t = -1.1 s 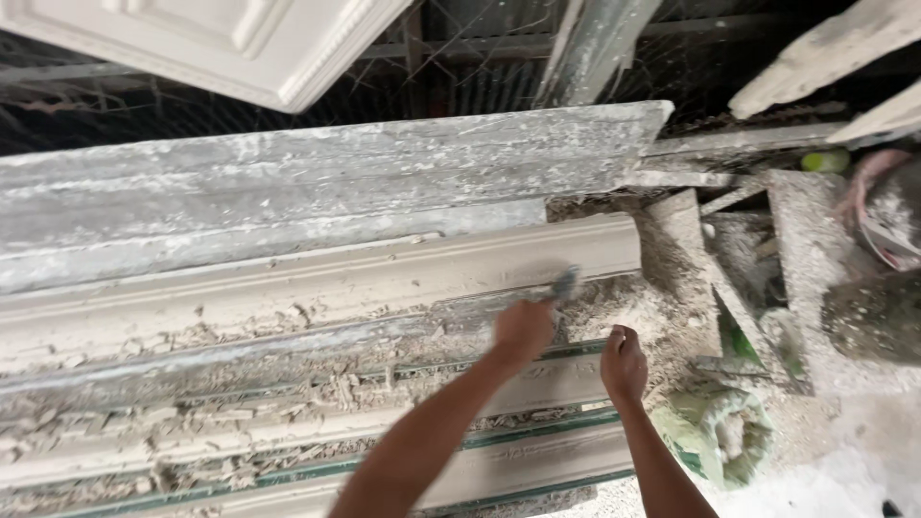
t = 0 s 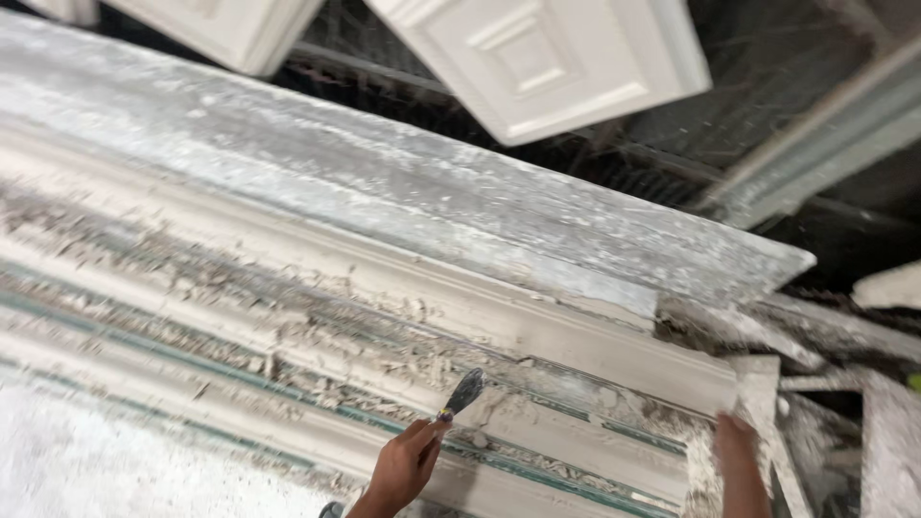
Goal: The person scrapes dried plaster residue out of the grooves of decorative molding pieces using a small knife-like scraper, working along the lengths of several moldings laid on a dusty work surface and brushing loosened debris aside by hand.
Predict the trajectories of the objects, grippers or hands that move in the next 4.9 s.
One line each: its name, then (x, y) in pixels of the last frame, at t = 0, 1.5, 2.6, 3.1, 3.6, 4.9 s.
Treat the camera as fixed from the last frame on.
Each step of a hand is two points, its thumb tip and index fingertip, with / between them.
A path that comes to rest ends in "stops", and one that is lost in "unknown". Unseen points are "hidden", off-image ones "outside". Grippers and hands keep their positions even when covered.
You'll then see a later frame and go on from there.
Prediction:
small metal scraper with purple handle: (459, 399) outside outside outside outside (37, 149)
left hand: (436, 440)/(445, 420) outside outside outside outside (18, 138)/(33, 141)
right hand: (716, 400)/(722, 399) outside outside outside outside (79, 251)/(119, 241)

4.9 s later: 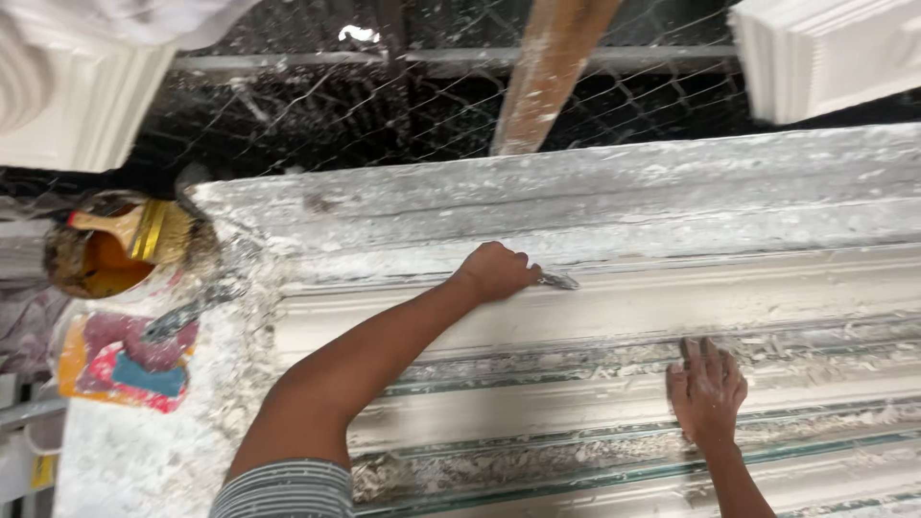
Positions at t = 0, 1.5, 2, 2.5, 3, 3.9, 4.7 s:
small metal scraper with purple handle: (553, 279) (908, 250) (827, 257) outside outside outside outside
left hand: (514, 275)/(521, 272) (868, 236)/(868, 235) (811, 252)/(827, 243) outside outside outside outside
right hand: (683, 367)/(694, 339) (899, 345)/(911, 318) outside outside outside outside outside

